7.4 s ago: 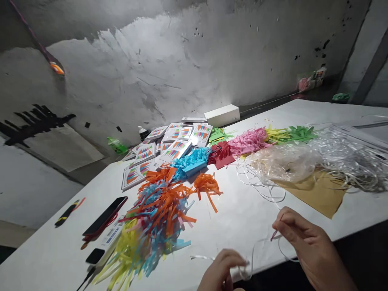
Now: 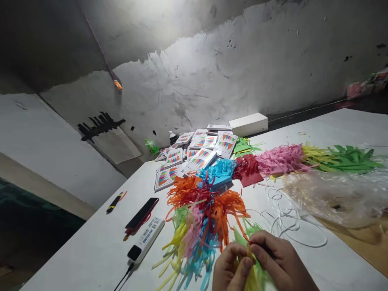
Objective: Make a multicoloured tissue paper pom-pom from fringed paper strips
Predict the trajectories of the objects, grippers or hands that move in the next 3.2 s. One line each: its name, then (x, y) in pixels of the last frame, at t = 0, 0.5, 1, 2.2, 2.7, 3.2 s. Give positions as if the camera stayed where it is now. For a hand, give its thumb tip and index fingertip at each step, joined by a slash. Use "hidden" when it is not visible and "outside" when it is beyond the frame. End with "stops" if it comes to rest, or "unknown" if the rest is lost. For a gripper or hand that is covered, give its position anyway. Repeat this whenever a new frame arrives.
white ribbon string: (285, 218) (284, 218) (282, 219) (272, 212) (275, 215) (278, 219)
yellow tissue paper tassel: (252, 273) (248, 276) (252, 277) hidden (238, 261) (238, 261)
pink tissue paper tassel: (193, 227) (193, 227) (193, 227) (193, 227) (195, 221) (219, 234)
left hand: (247, 258)/(245, 257) (242, 256)/(247, 261) (248, 264)/(247, 265) unknown
right hand: (252, 246)/(248, 249) (253, 263)/(254, 276) (255, 267)/(260, 283) (281, 215)/(284, 221) unknown

